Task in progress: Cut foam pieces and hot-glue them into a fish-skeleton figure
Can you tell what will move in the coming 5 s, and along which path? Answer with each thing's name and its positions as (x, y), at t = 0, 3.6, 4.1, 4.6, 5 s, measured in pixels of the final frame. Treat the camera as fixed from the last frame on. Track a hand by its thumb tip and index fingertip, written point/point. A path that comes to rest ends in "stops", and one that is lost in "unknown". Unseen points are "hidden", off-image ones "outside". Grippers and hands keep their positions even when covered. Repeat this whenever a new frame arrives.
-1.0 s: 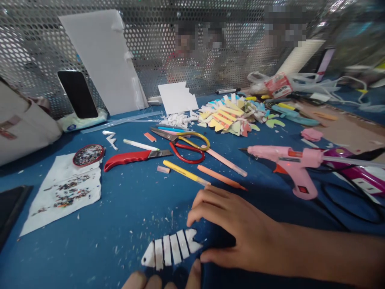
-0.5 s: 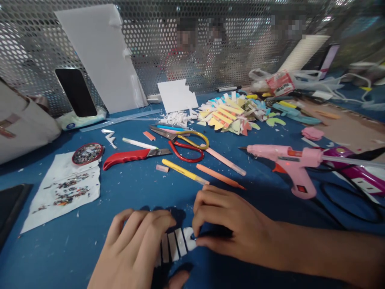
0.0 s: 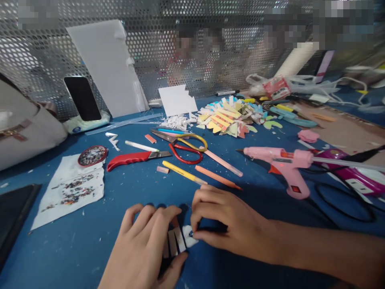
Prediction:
pink hot glue gun: (283, 161) (283, 161) (286, 163) (286, 165) (216, 202)
right hand: (195, 233)/(195, 233) (311, 207)/(314, 211) (273, 184)/(282, 182) (280, 184)/(279, 190) (231, 225)/(225, 219)

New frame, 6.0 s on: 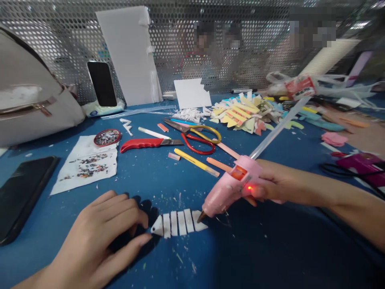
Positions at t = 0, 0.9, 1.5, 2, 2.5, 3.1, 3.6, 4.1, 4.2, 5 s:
pink hot glue gun: (233, 185) (234, 183) (234, 186) (234, 186) (233, 187) (235, 186) (239, 189) stops
left hand: (150, 231)/(144, 234) (142, 228)/(145, 236) (141, 228)/(144, 236) (141, 226)/(143, 236) (140, 226)/(143, 236) (147, 260)/(164, 239) outside/(198, 249) outside/(201, 244) stops
right hand: (250, 190)/(247, 204) (248, 190)/(258, 201) (247, 193)/(256, 201) (248, 195)/(254, 201) (250, 196)/(256, 203) (250, 195)/(255, 201) (256, 200)/(259, 206) (257, 205)/(255, 207) (256, 205)/(255, 207) (253, 202)/(252, 204)

